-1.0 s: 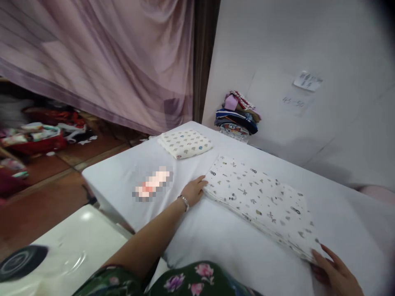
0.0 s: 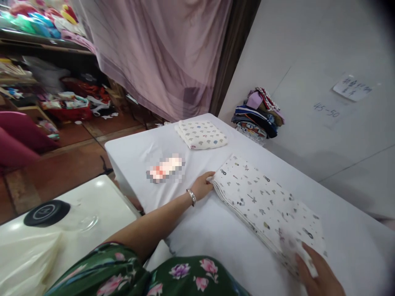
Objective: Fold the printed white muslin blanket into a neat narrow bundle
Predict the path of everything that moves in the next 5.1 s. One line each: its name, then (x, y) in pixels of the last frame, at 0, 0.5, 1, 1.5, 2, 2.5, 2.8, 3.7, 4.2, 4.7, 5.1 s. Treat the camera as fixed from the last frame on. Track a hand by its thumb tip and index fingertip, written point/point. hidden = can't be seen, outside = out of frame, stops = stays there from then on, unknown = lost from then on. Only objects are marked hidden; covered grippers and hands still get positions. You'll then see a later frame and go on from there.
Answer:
white muslin blanket with small prints: (268, 206) (270, 210) (265, 206) (266, 203) (264, 203) (264, 203) (265, 205) (265, 202) (264, 202) (261, 197) (259, 194)
left hand: (212, 187)/(215, 175) (212, 185)/(208, 176) (213, 185)/(210, 177) (214, 185)/(212, 180) (213, 185)/(212, 180) (211, 186)/(212, 178) (214, 185)/(213, 178) (211, 184)/(211, 177) (206, 185)/(209, 177) stops
right hand: (296, 259)/(297, 244) (217, 193)/(214, 183) (214, 186)/(211, 183) (214, 187)/(211, 182) (217, 185)/(213, 183) (214, 187)/(211, 182) (215, 186)/(211, 182) (212, 191)/(209, 182) (224, 180)/(221, 174) (224, 165)/(228, 158) unknown

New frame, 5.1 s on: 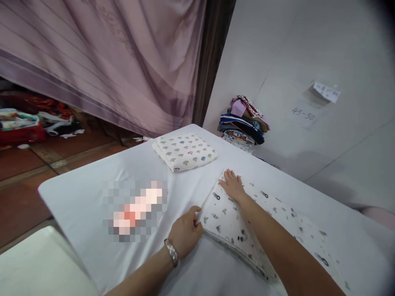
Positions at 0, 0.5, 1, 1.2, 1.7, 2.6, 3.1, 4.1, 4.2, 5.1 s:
white muslin blanket with small prints: (267, 225) (265, 225) (273, 233) (272, 230) (272, 236) (275, 235) (275, 234) (273, 234) (273, 234) (276, 239)
left hand: (196, 225)/(201, 212) (197, 226)/(203, 216) (198, 221)/(201, 207) (199, 220)/(202, 204) (200, 220)/(202, 206) (251, 252)/(249, 251) (252, 256)/(249, 251) (250, 246)/(249, 245) (248, 246)/(249, 247) (254, 259)/(254, 256)

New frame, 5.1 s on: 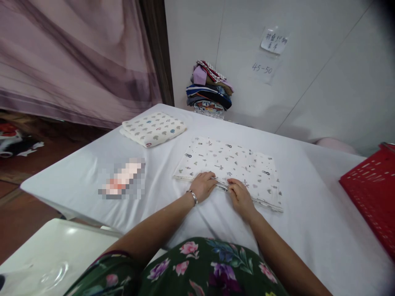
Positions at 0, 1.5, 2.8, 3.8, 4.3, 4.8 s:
left hand: (216, 185)/(217, 184) (210, 183)/(211, 182) (231, 190)/(233, 188) (239, 193)/(241, 192) stops
right hand: (231, 189)/(228, 191) (241, 195)/(237, 190) (261, 200)/(255, 195) (277, 207)/(273, 203) (288, 203)/(284, 203) (286, 201)/(288, 207)

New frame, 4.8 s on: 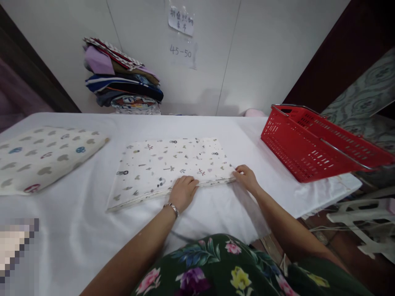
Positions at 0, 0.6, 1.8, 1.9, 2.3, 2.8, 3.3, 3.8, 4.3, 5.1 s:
white muslin blanket with small prints: (172, 165) (172, 165) (170, 167) (170, 167) (174, 166) (175, 167) (175, 166) (175, 167) (174, 167) (183, 170)
left hand: (197, 186)/(199, 184) (197, 186)/(199, 184) (196, 186)/(198, 185) (196, 186)/(198, 185) (196, 187)/(198, 186) (196, 187)/(198, 186) (196, 187)/(198, 184) (196, 186)/(197, 186) (194, 188)/(197, 187) (156, 199)/(158, 197)
right hand: (235, 172)/(237, 176) (233, 176)/(237, 180) (231, 178)/(233, 177) (231, 177)/(232, 175) (233, 176)/(232, 169) (233, 177)/(234, 165) (222, 182)/(218, 181) (223, 183)/(219, 183) (222, 183)/(218, 184) (204, 198)/(197, 183)

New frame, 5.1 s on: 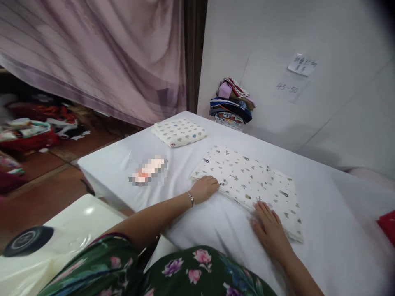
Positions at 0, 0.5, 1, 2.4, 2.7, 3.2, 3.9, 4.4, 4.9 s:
left hand: (217, 189)/(219, 188) (194, 178)/(196, 177) (193, 178)/(195, 174) (195, 179)/(200, 175) (198, 178)/(201, 180) (204, 176)/(203, 176) (212, 180)/(215, 170) (208, 176)/(209, 165) (209, 165)/(206, 158)
right hand: (253, 221)/(254, 203) (230, 212)/(230, 196) (222, 189)/(219, 187) (214, 187)/(211, 188) (213, 188)/(210, 189) (213, 189)/(208, 187) (236, 186)/(238, 177) (264, 188)/(268, 181) (288, 185)/(294, 182)

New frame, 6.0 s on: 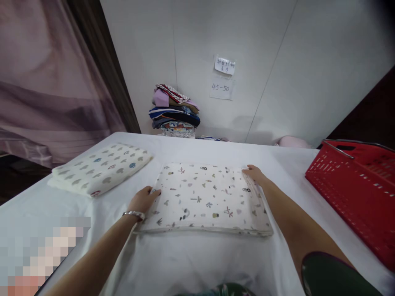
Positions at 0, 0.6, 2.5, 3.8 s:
right hand: (243, 171)/(246, 167) (243, 172)/(243, 168) (270, 208)/(271, 197) (271, 211)/(273, 216)

